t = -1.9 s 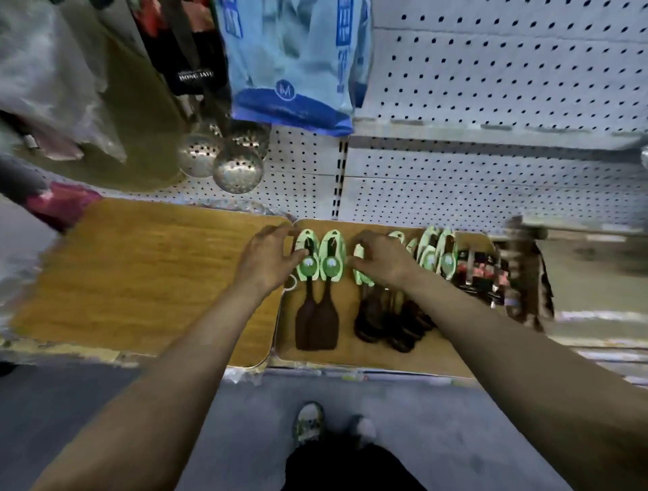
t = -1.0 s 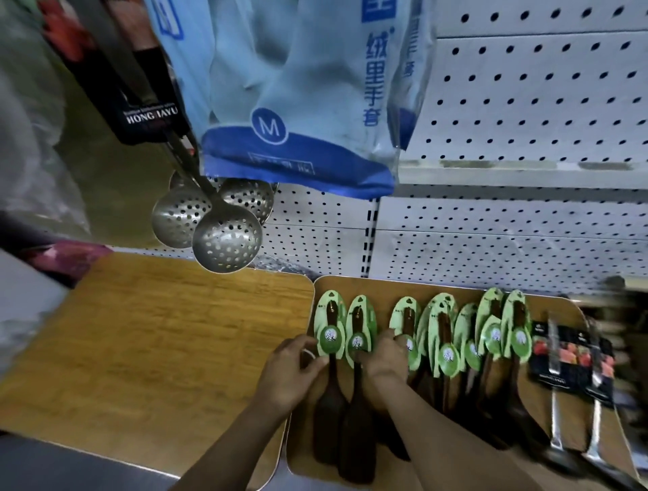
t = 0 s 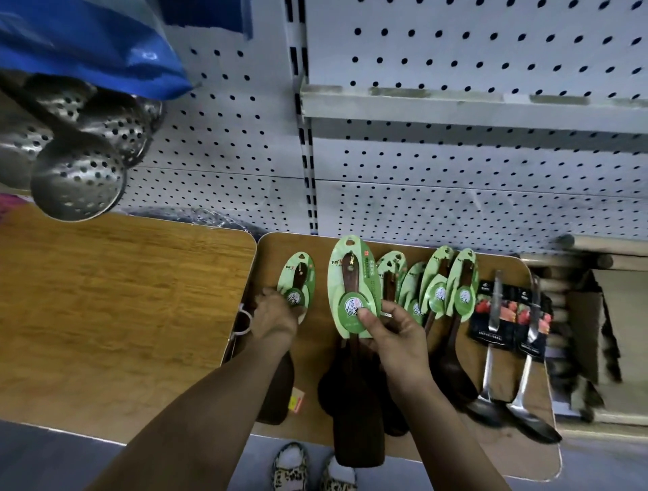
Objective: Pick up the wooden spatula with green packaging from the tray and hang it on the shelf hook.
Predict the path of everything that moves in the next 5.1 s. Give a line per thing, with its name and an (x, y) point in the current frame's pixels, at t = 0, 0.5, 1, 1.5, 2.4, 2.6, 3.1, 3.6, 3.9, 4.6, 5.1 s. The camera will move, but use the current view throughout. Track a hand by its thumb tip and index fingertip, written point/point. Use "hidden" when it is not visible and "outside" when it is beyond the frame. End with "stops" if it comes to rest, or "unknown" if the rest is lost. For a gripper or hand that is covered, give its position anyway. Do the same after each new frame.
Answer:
dark wooden spatula with green card: (354, 349) (363, 367) outside hidden hidden hidden hidden hidden hidden hidden hidden
dark wooden spatula with green card: (288, 329) (286, 335) (350, 363) hidden hidden hidden hidden hidden hidden hidden hidden
left hand: (306, 307)/(273, 295) (303, 313)/(288, 299) (380, 317)/(351, 300) unknown
right hand: (359, 314)/(364, 304) (376, 324)/(385, 313) (559, 378)/(579, 375) unknown

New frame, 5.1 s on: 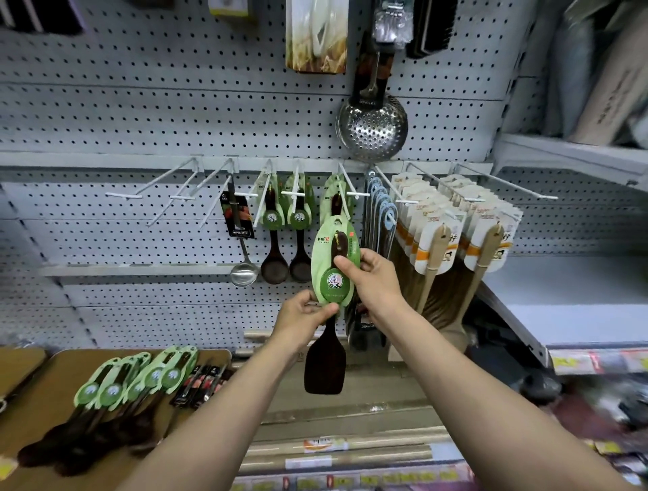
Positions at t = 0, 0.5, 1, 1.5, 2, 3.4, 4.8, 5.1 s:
dark wooden spatula with green card: (332, 306) (337, 290) (335, 271) (335, 252) (335, 246) (323, 243) stops
left hand: (337, 306)/(332, 299) (344, 292)/(339, 282) (342, 274)/(339, 266) (340, 256)/(338, 250) (313, 262)/(296, 254) outside (82, 383)/(81, 381) (76, 391)/(76, 386)
right hand: (335, 262)/(338, 258) (345, 253)/(347, 250) (342, 237)/(344, 236) (339, 223)/(348, 225) (329, 242)/(345, 247) outside (111, 377)/(142, 376) (94, 393)/(115, 385)

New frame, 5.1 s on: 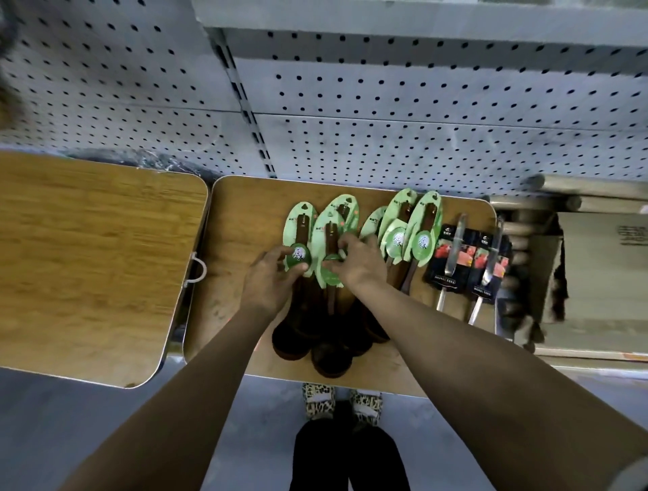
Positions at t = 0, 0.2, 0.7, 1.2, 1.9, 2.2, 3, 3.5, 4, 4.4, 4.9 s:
dark wooden ladle with green card: (331, 290) (327, 299) (348, 296) (376, 299) (411, 315) (502, 371) hidden hidden hidden hidden hidden
dark wooden ladle with green card: (344, 216) (344, 216) (344, 216) (321, 267) (347, 310) (447, 438) hidden hidden hidden hidden hidden
left hand: (306, 266)/(295, 253) (299, 273)/(288, 261) (311, 264)/(297, 256) (332, 257)/(308, 234) (334, 268)/(321, 256) (381, 286)/(373, 276) unknown
right hand: (322, 264)/(340, 249) (315, 273)/(341, 250) (350, 264)/(352, 260) (375, 264)/(373, 265) (408, 278)/(413, 263) (489, 306)/(484, 265) unknown

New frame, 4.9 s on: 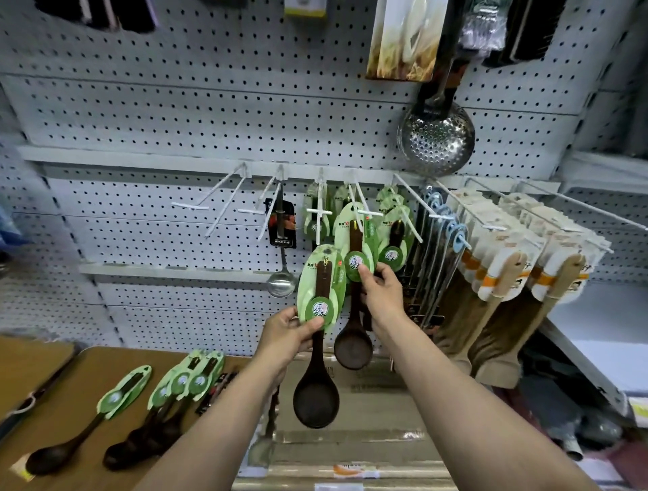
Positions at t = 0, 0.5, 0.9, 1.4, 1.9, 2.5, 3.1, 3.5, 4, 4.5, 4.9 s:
dark wooden ladle with green card: (355, 285) (348, 260) (345, 258) (347, 208) (347, 208) (347, 208) hidden hidden hidden hidden hidden
dark wooden ladle with green card: (318, 334) (315, 309) (315, 325) (342, 343) (353, 324) (346, 276) (345, 263) (342, 244) stops
left hand: (323, 321)/(317, 311) (319, 295)/(314, 286) (320, 310)/(316, 300) (347, 334)/(342, 322) (357, 318)/(351, 310) (348, 272)/(346, 270) (346, 261)/(343, 258) (317, 275)/(306, 268) (195, 303)/(190, 261) outside outside
right hand: (355, 264)/(361, 264) (353, 242)/(367, 244) (351, 248)/(366, 255) (345, 293)/(346, 290) (357, 272)/(359, 269) (347, 236)/(355, 241) (347, 231)/(351, 234) (349, 262)/(364, 267) (264, 297)/(274, 251) outside/(28, 241) outside/(10, 253)

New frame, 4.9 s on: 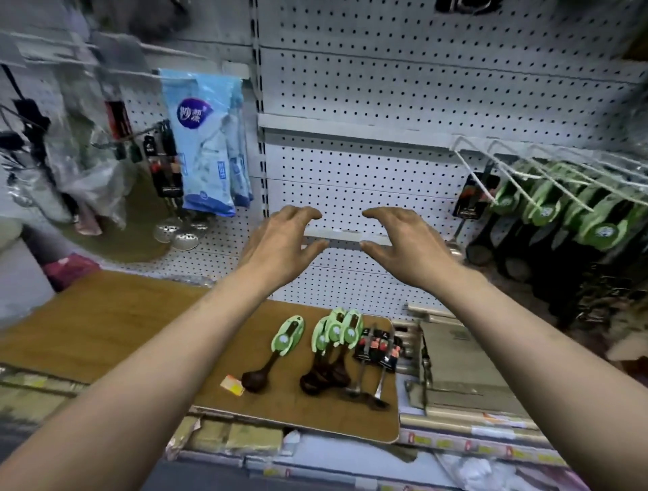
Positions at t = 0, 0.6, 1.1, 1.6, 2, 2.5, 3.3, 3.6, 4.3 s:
dark wooden ladle with green card: (344, 348) (344, 348) (344, 348) (338, 349) (336, 348) (344, 328) (486, 309) (557, 300) (591, 289)
dark wooden ladle with green card: (275, 355) (275, 355) (277, 354) (284, 368) (281, 357) (284, 341) (414, 306) (498, 307) (561, 308)
left hand: (328, 239)/(318, 213) (301, 312)/(292, 305) (289, 345)/(275, 337) (294, 349)/(279, 347) (289, 343)/(280, 343) (292, 326)/(284, 326) (423, 287)/(408, 281) (507, 288)/(496, 278) (569, 288)/(550, 275)
right hand: (361, 241)/(365, 208) (334, 314)/(340, 309) (332, 336)/(342, 329) (332, 338)/(346, 334) (327, 337)/(342, 340) (341, 317)/(347, 317) (493, 284)/(495, 285) (574, 276)/(569, 281) (626, 266)/(617, 267)

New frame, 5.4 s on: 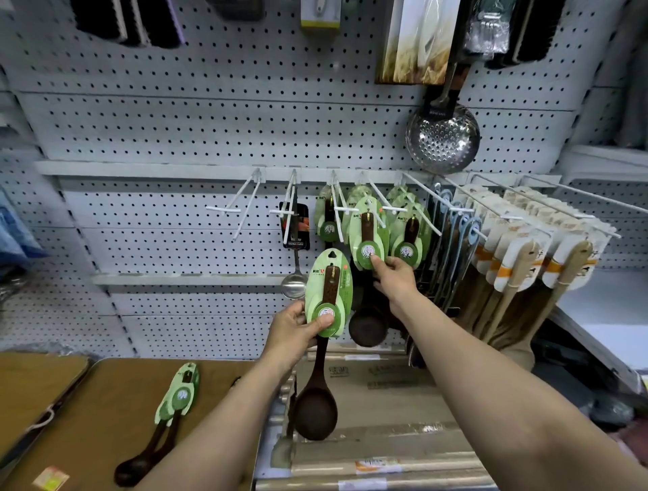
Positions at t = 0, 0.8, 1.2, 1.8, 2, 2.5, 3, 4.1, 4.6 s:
dark wooden ladle with green card: (368, 271) (358, 210) (358, 210) (358, 210) (358, 210) hidden hidden hidden hidden
dark wooden ladle with green card: (322, 342) (382, 343) (382, 329) (375, 280) (371, 274) (363, 273) (324, 291) hidden hidden
left hand: (334, 317)/(326, 305) (385, 316)/(376, 307) (384, 307)/(377, 299) (377, 269)/(371, 264) (374, 266)/(367, 262) (354, 273)/(339, 267) (174, 300)/(174, 266) (113, 304)/(112, 291) (154, 390)/(150, 387)
right hand: (371, 254)/(375, 258) (382, 282)/(384, 276) (383, 267)/(385, 265) (372, 240)/(381, 238) (371, 242)/(377, 239) (367, 251)/(385, 248) (224, 296)/(243, 259) (147, 307)/(165, 289) (172, 385)/(195, 379)

